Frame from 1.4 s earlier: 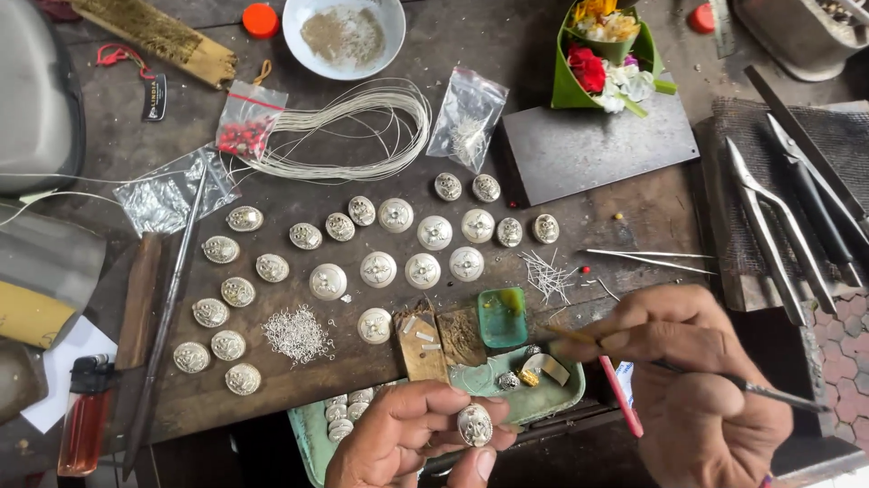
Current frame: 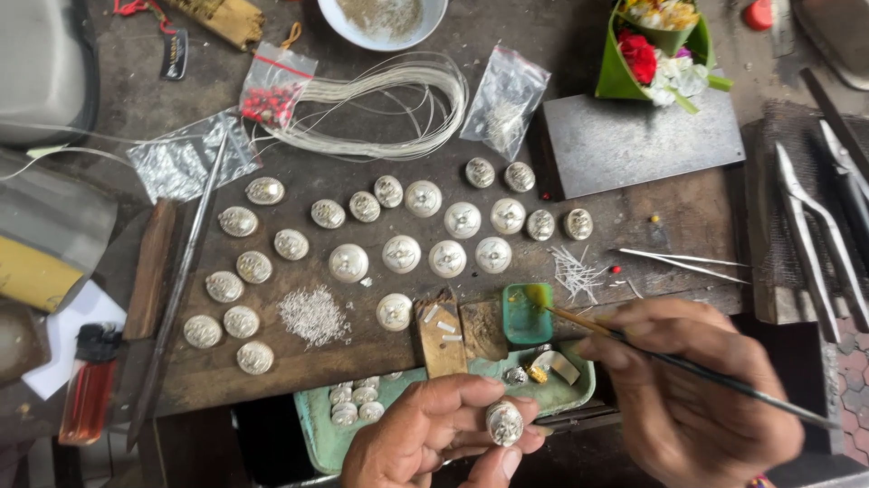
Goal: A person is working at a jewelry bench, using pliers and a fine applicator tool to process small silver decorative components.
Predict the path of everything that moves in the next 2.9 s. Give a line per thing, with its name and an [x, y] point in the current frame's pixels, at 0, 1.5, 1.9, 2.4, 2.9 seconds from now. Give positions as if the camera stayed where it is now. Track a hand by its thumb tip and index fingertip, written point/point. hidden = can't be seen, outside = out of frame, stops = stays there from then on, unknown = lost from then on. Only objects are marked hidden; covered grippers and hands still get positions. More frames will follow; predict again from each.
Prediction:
oval silver filigree ornament: [504, 423] [513, 440] [512, 441] [502, 424] [511, 422]
thin yellow and black applicator brush: [686, 365] [657, 425] [662, 429] outside [762, 300]
left hand: [515, 450]/[501, 391] [529, 464]/[511, 405] [527, 464]/[508, 404] [516, 447]/[504, 400] [521, 450]/[512, 394]
right hand: [608, 336]/[649, 339] [620, 440]/[637, 411] [622, 443]/[638, 415] [809, 328]/[784, 310] [743, 275]/[739, 264]

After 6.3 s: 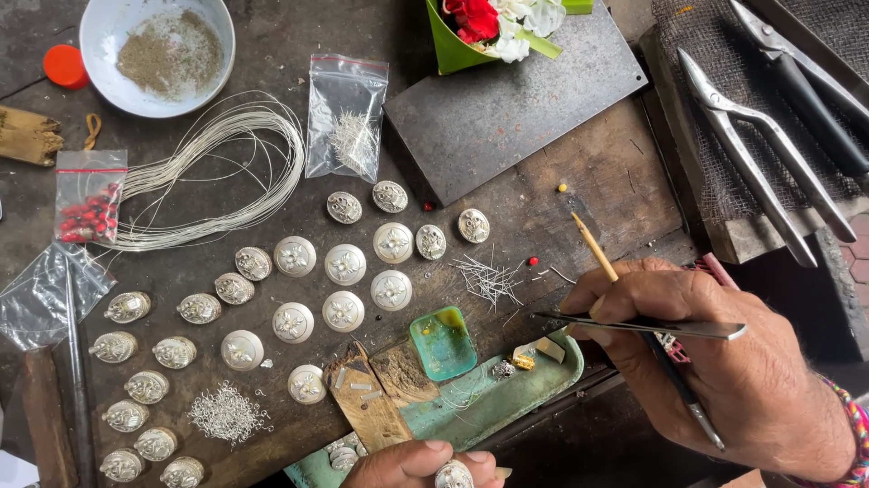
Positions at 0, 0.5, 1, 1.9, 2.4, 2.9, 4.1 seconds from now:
oval silver filigree ornament: hidden [454, 477] [457, 478] outside outside outside outside
thin yellow and black applicator brush: [645, 329] [643, 332] [650, 343] outside outside outside outside
long metal tweezers: [641, 325] [641, 329] [649, 344] outside outside outside outside
right hand: [608, 322]/[612, 306] [609, 332]/[609, 311] [614, 340]/[618, 328] outside outside outside outside

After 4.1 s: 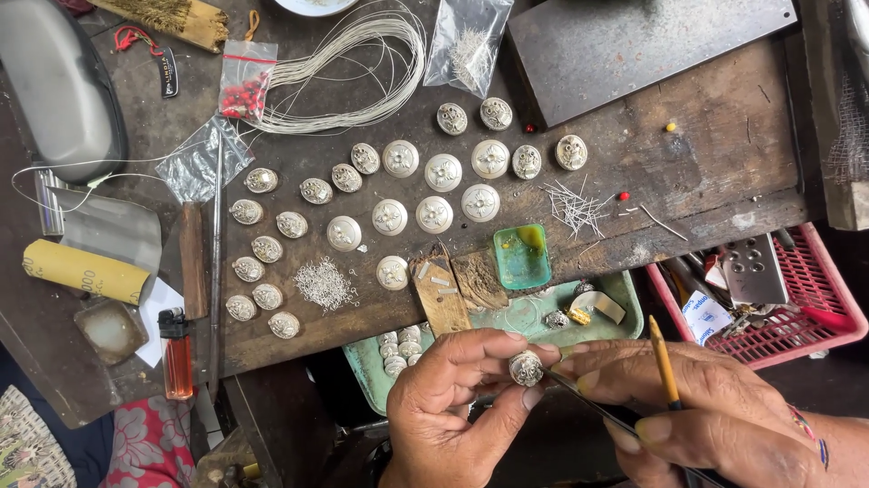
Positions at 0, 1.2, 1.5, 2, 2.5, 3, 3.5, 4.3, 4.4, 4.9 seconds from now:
oval silver filigree ornament: [525, 369] [528, 370] [528, 372] [529, 372] [530, 371] [530, 372] [528, 372] [518, 378] [516, 383] [449, 382]
thin yellow and black applicator brush: [675, 404] [677, 399] [677, 401] [678, 401] [677, 402] [679, 403] [681, 403] [786, 358] [780, 354] [752, 365]
long metal tweezers: [635, 432] [638, 427] [638, 426] [636, 427] [634, 427] [635, 427] [636, 428] [802, 377] [822, 374] [779, 365]
left hand: [542, 387]/[520, 345] [544, 390]/[523, 348] [544, 389]/[522, 348] [543, 388]/[522, 349] [546, 388]/[523, 349] [546, 388]/[522, 348] [546, 389]/[521, 349] [533, 406]/[519, 357] [530, 415]/[516, 357] [451, 418]/[457, 344]
right hand: [641, 439]/[594, 386] [660, 428]/[593, 381] [643, 435]/[592, 382] [623, 437]/[586, 385] [627, 440]/[588, 389] [641, 441]/[587, 393] [628, 441]/[586, 389] [727, 360]/[738, 373] [729, 356]/[728, 354] [716, 355]/[742, 333]

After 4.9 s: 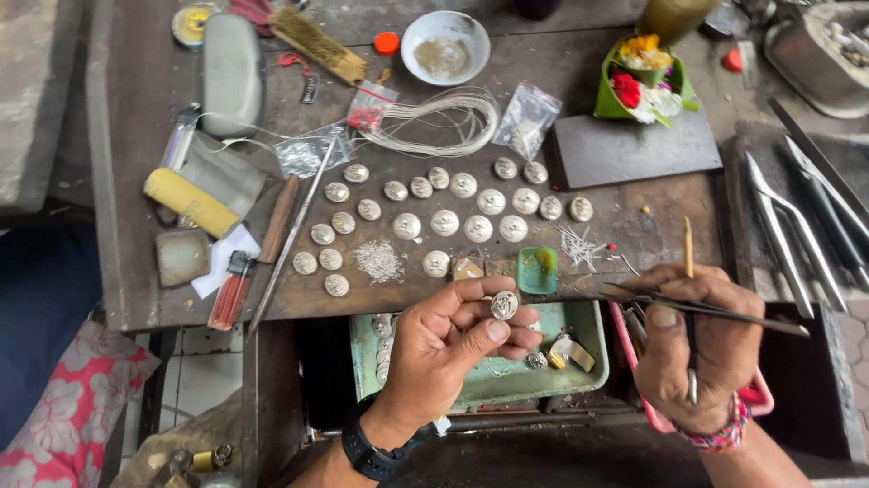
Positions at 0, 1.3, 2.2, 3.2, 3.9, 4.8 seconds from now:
oval silver filigree ornament: [504, 305] [407, 261] [417, 268] [508, 301] stops
thin yellow and black applicator brush: [690, 309] [690, 290] [673, 294] [605, 297] [594, 304] [588, 296]
long metal tweezers: [703, 308] [649, 329] [657, 327] [619, 314] [598, 329] [593, 319]
left hand: [504, 325]/[511, 285] [425, 268]/[389, 259] [439, 277]/[402, 265] [510, 318]/[507, 282] stops
right hand: [671, 304]/[686, 290] [659, 332]/[623, 329] [640, 317]/[628, 326] [583, 310]/[604, 300] [562, 330]/[578, 308] [554, 322]/[574, 300]

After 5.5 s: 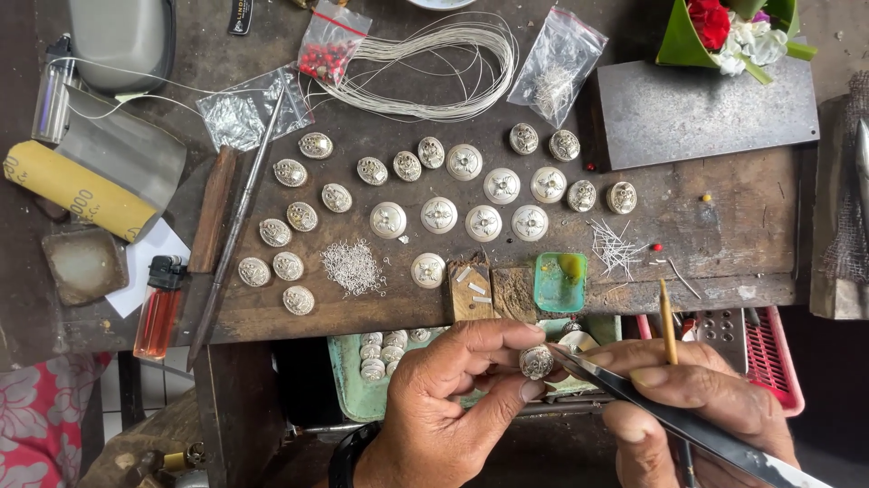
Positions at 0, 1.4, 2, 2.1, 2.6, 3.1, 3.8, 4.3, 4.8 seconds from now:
oval silver filigree ornament: [536, 362] [537, 362] [537, 364] [537, 364] [538, 363] [537, 364] [477, 339] [418, 333] [408, 318]
thin yellow and black applicator brush: [675, 381] [706, 377] [699, 380] [701, 380] [690, 383] [695, 384] [816, 389] hidden hidden
long metal tweezers: [683, 423] [722, 419] [726, 426] [725, 425] [721, 428] [722, 429] [791, 399] [715, 365] [709, 350]
left hand: [537, 385]/[533, 337] [543, 384]/[541, 336] [544, 384]/[541, 337] [544, 384]/[542, 337] [547, 385]/[541, 338] [544, 384]/[542, 338] [500, 375]/[485, 316] [423, 356]/[405, 314] [408, 334]/[383, 298]
right hand: [623, 406]/[648, 384] [639, 397]/[677, 386] [634, 397]/[671, 396] [632, 395]/[674, 391] [627, 397]/[658, 393] [627, 402]/[666, 399] [725, 364]/[793, 377] [708, 367]/[709, 340] [724, 377]/[706, 346]

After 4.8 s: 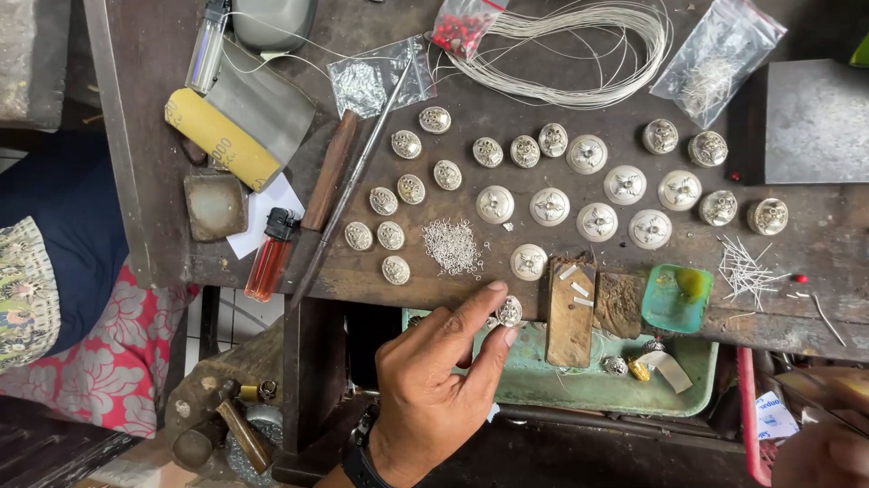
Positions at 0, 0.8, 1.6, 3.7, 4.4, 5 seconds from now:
oval silver filigree ornament: [508, 310] [498, 308] [494, 310] [563, 346] stops
thin yellow and black applicator brush: hidden hidden [605, 352] outside outside hidden
long metal tweezers: [826, 404] hidden [560, 374] outside outside outside
left hand: [511, 326]/[495, 287] [498, 317]/[484, 290] [494, 315]/[482, 292] unknown
right hand: [841, 438]/[822, 399] [806, 431]/[798, 383] [543, 380]/[553, 347] outside outside outside

